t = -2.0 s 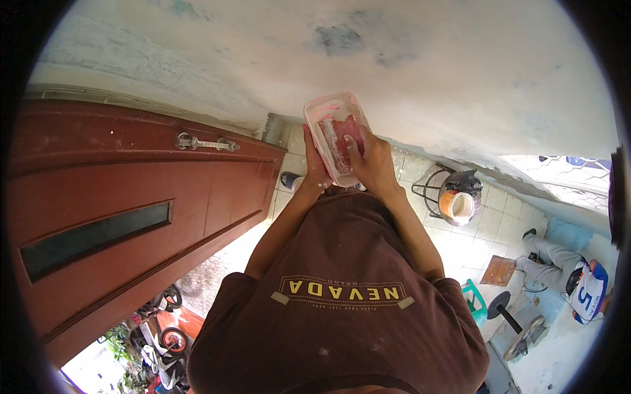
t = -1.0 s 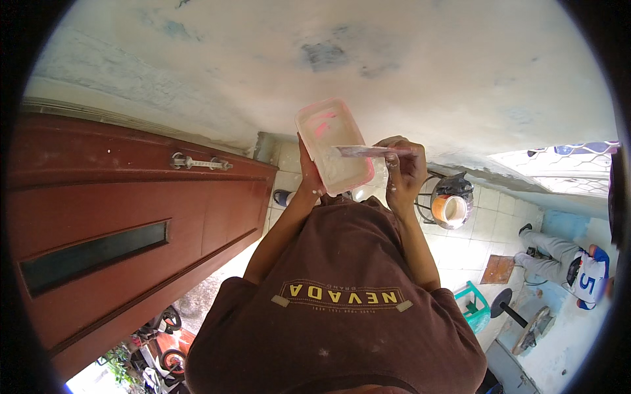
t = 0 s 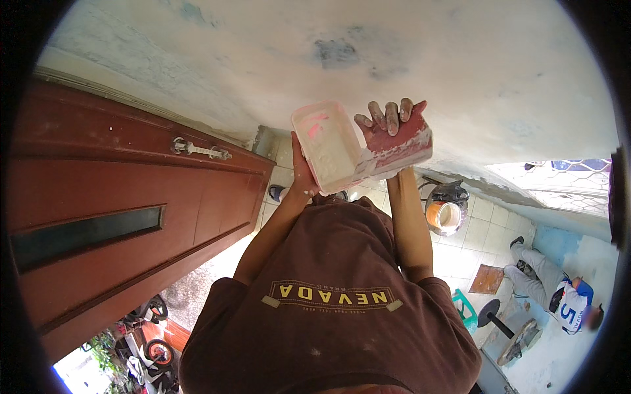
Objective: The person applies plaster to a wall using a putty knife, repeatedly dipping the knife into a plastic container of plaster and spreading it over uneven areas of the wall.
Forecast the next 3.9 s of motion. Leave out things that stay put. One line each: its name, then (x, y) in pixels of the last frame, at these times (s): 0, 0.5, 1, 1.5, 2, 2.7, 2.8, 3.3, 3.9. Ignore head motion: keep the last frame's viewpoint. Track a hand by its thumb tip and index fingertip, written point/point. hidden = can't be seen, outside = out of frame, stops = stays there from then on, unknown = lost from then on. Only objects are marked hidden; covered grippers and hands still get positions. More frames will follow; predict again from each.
pink plastic plaster container: (328, 147) (314, 146) (275, 147) (265, 141) (265, 137) (263, 139) (263, 140) (266, 146) (283, 163)
red putty knife: (396, 144) (374, 127) (335, 123) (347, 55) (357, 55) (342, 89) (349, 96) (340, 97) (333, 96)
left hand: (291, 133)/(328, 121) (277, 139)/(307, 125) (245, 143)/(272, 127) (232, 136)/(258, 122) stops
right hand: (419, 139)/(402, 118) (376, 136)/(375, 119) (350, 133)/(343, 125) (375, 65)/(371, 70) (379, 54)/(371, 58) (357, 88)/(350, 90) (358, 96)/(352, 98) (346, 95)/(341, 96) (339, 90)/(329, 88)

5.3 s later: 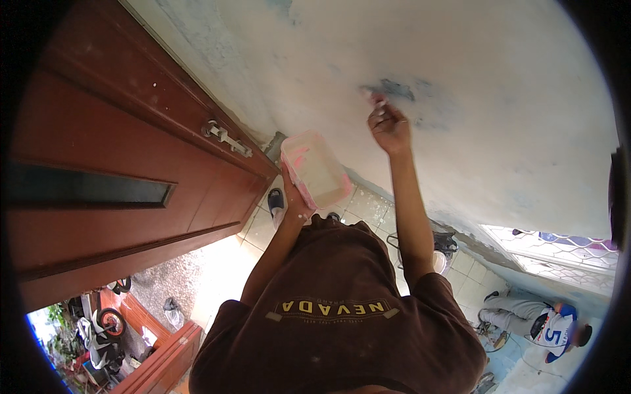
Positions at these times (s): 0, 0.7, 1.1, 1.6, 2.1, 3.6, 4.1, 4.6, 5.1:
pink plastic plaster container: (315, 169) (298, 146) (306, 145) (329, 157) (317, 174) (306, 148) (302, 147) (302, 145) (292, 151)
red putty knife: (377, 99) (385, 83) (408, 145) (431, 55) (402, 80) (400, 74) (377, 131) (386, 124) (443, 75)
left hand: (281, 164)/(307, 151) (265, 132)/(294, 125) (275, 129)/(304, 126) (299, 143)/(322, 137) (283, 170)/(306, 156) (274, 134)/(300, 127) (268, 139)/(294, 130) (269, 136)/(295, 128) (260, 139)/(289, 130)
right hand: (389, 106)/(380, 97) (408, 99)/(396, 86) (420, 150)/(409, 143) (458, 64)/(427, 54) (417, 83)/(406, 73) (425, 78)/(411, 74) (382, 132)/(377, 130) (394, 129)/(383, 122) (461, 99)/(444, 79)

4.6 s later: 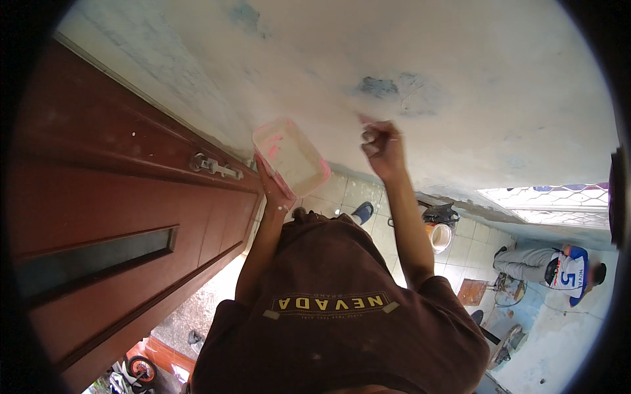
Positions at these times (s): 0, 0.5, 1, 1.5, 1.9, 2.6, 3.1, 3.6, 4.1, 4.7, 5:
pink plastic plaster container: (291, 158) (283, 167) (288, 162) (284, 168) (287, 168) (303, 161) (312, 157) stops
red putty knife: (371, 121) (422, 67) (377, 140) (399, 94) (362, 120) (396, 134) (388, 132) (379, 89) (378, 99) (381, 106) (382, 89)
left hand: (256, 157)/(279, 142) (248, 162)/(275, 146) (254, 159)/(278, 143) (248, 165)/(272, 149) (250, 164)/(274, 148) (269, 152)/(296, 140) (278, 144)/(305, 137) (279, 145)/(305, 136) (275, 148)/(298, 138) (278, 147)/(303, 139) (278, 148)/(304, 139)
right hand: (379, 124)/(367, 120) (443, 87)/(424, 71) (388, 134)/(375, 138) (427, 104)/(409, 96) (371, 122)/(365, 121) (388, 147)/(390, 142) (389, 144)/(390, 143) (406, 93)/(392, 87) (391, 107)/(384, 107) (394, 107)/(381, 103) (412, 93)/(398, 87)

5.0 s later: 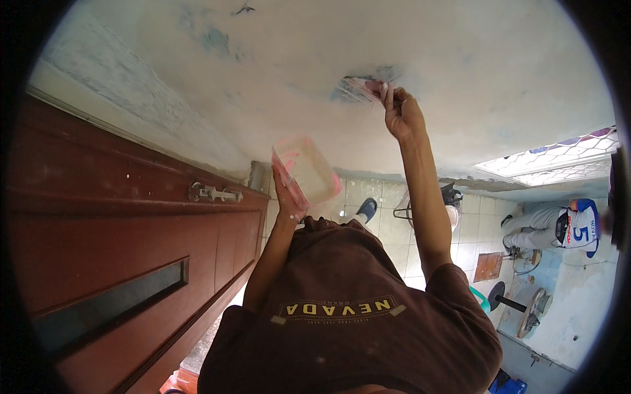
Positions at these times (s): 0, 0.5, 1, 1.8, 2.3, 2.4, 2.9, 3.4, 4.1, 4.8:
pink plastic plaster container: (307, 172) (305, 173) (304, 174) (289, 185) (295, 186) (296, 184) (287, 186) (294, 185) (286, 186) (293, 187)
red putty knife: (365, 89) (376, 91) (386, 111) (337, 123) (379, 77) (390, 77) (344, 134) (392, 87) (393, 75) (401, 72)
right hand: (395, 87)/(380, 83) (401, 99)/(387, 95) (399, 113)/(390, 110) (339, 133)/(335, 133) (403, 81)/(389, 75) (412, 89)/(400, 82) (348, 144)/(348, 144) (408, 85)/(399, 83) (416, 93)/(399, 79) (422, 88)/(403, 72)

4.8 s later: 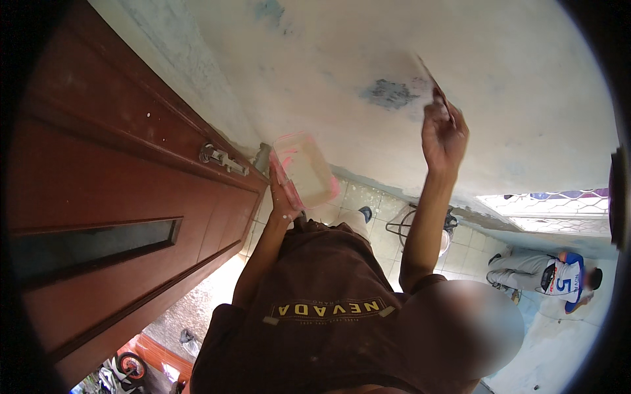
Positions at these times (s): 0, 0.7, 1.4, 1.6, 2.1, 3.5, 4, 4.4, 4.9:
pink plastic plaster container: (305, 171) (316, 179) (319, 216) (328, 208) hidden (297, 176) (290, 178) (303, 171) (323, 182)
red putty knife: (435, 87) (408, 98) (362, 107) (426, 54) (343, 129) (406, 128) (406, 107) (419, 127) (421, 98)
left hand: (272, 158)/(301, 146) (282, 179)/(304, 162) (290, 230)/(301, 204) (299, 218)/(315, 193) unknown
right hand: (450, 106)/(436, 87) (425, 106)/(414, 99) (374, 104)/(363, 97) (449, 73)/(431, 57) (350, 127)/(341, 124) (423, 133)/(413, 127) (420, 109)/(412, 104) (433, 137)/(425, 133) (440, 98)/(425, 95)

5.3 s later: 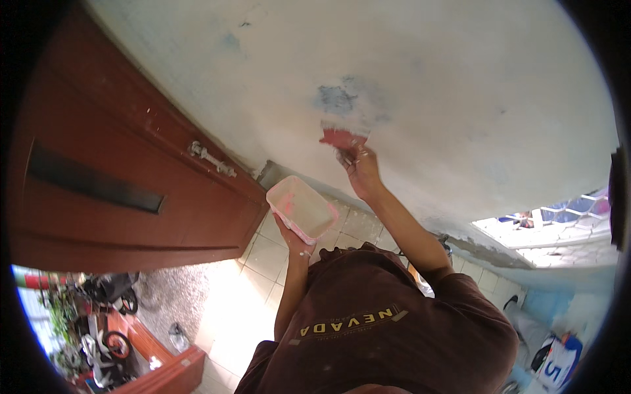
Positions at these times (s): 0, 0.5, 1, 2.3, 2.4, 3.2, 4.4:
pink plastic plaster container: (302, 209) (303, 237) (287, 229) (217, 230) (219, 230) (230, 216) (231, 222)
red putty knife: (344, 135) (327, 56) (323, 152) (353, 160) (353, 155) (330, 158) (362, 162)
left hand: (273, 214)/(293, 196) (277, 245)/(297, 224) (259, 234)/(279, 216) (195, 215)/(216, 212) (196, 213)/(218, 211) (207, 204)/(228, 199) (208, 221)/(226, 212)
right hand: (355, 140)/(341, 138) (349, 53)/(328, 49) (324, 155)/(320, 153) (364, 162)/(357, 163) (366, 156)/(358, 158) (340, 161)/(333, 162) (372, 159)/(364, 161)

